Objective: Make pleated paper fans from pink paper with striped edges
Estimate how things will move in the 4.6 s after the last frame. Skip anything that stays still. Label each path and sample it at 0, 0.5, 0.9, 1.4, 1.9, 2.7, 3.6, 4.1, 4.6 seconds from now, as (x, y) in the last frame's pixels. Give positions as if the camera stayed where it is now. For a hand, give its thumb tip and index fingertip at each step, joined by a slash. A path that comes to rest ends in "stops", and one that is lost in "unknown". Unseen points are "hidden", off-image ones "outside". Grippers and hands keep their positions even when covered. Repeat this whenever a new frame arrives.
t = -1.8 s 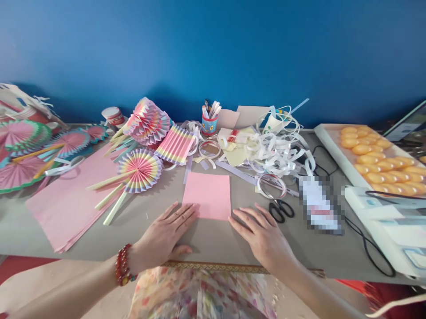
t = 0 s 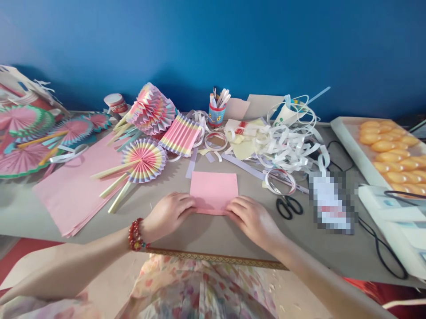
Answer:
left hand: (196, 207)/(195, 210) (196, 204)/(194, 208) (195, 205)/(193, 210) (194, 205)/(192, 211) (193, 205)/(192, 211) (196, 205)/(193, 210) (193, 207)/(201, 207) (185, 213)/(201, 210) (176, 216)/(191, 211)
right hand: (227, 211)/(228, 214) (226, 207)/(229, 209) (226, 207)/(229, 210) (226, 208)/(229, 209) (234, 208)/(238, 211) (234, 209)/(238, 210) (234, 209)/(234, 209) (240, 218)/(225, 211) (253, 226)/(232, 215)

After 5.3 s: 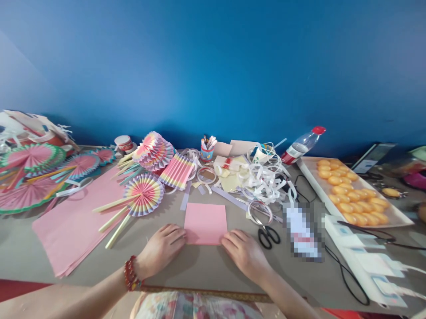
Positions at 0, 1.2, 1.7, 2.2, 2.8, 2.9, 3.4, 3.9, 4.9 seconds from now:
pink paper sheet with striped edges: (206, 223) (209, 213) (205, 216) (204, 216) (206, 215) (207, 214) (214, 213) (216, 217) (211, 212)
left hand: (182, 242)/(187, 241) (193, 230)/(204, 224) (186, 231)/(194, 227) (185, 231)/(187, 230) (186, 226)/(189, 223) (190, 223)/(192, 219) (204, 215)/(208, 214) (201, 214)/(206, 212) (192, 204)/(190, 194)
right hand: (227, 245)/(222, 245) (217, 247)/(216, 248) (222, 233)/(217, 233) (224, 239)/(222, 236) (228, 230)/(224, 230) (228, 227)/(225, 228) (225, 219)/(226, 223) (228, 220)/(231, 226) (243, 218)/(243, 221)

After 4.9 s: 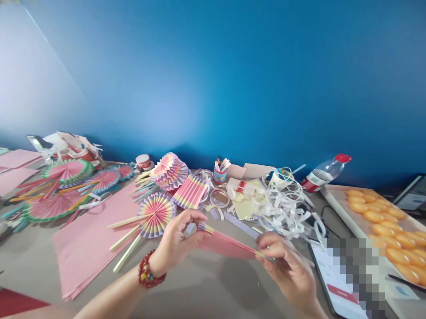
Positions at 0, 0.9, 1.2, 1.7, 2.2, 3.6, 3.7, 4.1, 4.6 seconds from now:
pink paper sheet with striped edges: (226, 245) (229, 245) (230, 245) (227, 245) (226, 249) (225, 257) (226, 260) (225, 263) (228, 256)
left hand: (206, 233)/(204, 220) (205, 232)/(208, 234) (207, 233)/(209, 236) (213, 239)/(214, 233) (215, 242)/(218, 243) (223, 250)/(225, 254) (225, 255)/(226, 255) (225, 256)/(225, 261) (216, 243)/(218, 246)
right hand: (263, 256)/(264, 260) (257, 254)/(260, 262) (258, 254)/(259, 261) (257, 253)/(259, 262) (246, 253)/(246, 259) (236, 254)/(242, 271) (237, 252)/(245, 273) (232, 257)/(240, 274) (245, 261)/(249, 270)

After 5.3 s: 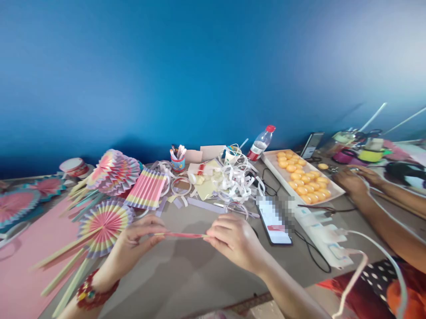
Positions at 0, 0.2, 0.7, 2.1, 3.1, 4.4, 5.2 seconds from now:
pink paper sheet with striped edges: (184, 236) (181, 222) (181, 237) (181, 231) stops
left hand: (162, 234)/(168, 233) (151, 244)/(165, 237) (161, 264)/(168, 260) (160, 243)/(163, 249) (161, 245)/(162, 250) (164, 244)/(161, 251) (165, 243)/(161, 251)
right hand: (209, 236)/(210, 242) (214, 229)/(205, 226) (205, 253)/(201, 256) (195, 240)/(202, 244) (196, 241)/(201, 243) (200, 242)/(202, 244) (200, 243)/(204, 246)

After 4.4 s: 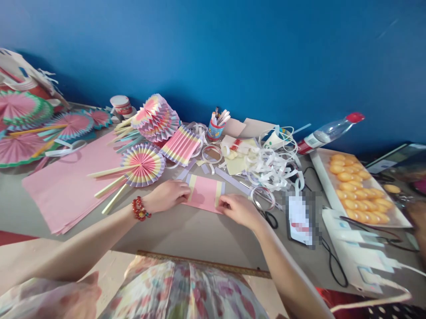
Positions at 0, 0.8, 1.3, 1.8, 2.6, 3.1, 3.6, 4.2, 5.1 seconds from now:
left hand: (188, 197)/(185, 202) (189, 196)/(184, 202) (189, 197)/(185, 202) (189, 196)/(184, 201) (185, 202)/(199, 206) (178, 203)/(190, 203) (168, 205)/(185, 201) (203, 221)/(207, 207) (193, 198)/(198, 195)
right hand: (220, 208)/(221, 211) (219, 209)/(223, 213) (219, 209)/(222, 211) (217, 209)/(223, 212) (215, 216)/(205, 208) (232, 222)/(218, 213) (225, 215)/(218, 213) (222, 223)/(215, 219) (228, 209)/(220, 208)

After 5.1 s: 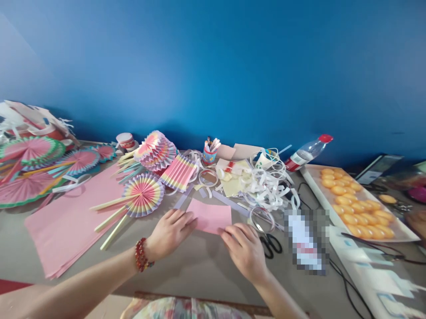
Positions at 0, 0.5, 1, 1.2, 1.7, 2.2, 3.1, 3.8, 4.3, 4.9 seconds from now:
left hand: (192, 225)/(197, 221) (190, 231)/(190, 233) (189, 224)/(188, 230) (188, 224)/(189, 227) (189, 225)/(187, 230) (189, 225)/(186, 230) (190, 224)/(186, 229) (190, 225)/(186, 229) (190, 225)/(186, 230) (187, 233)/(201, 230)

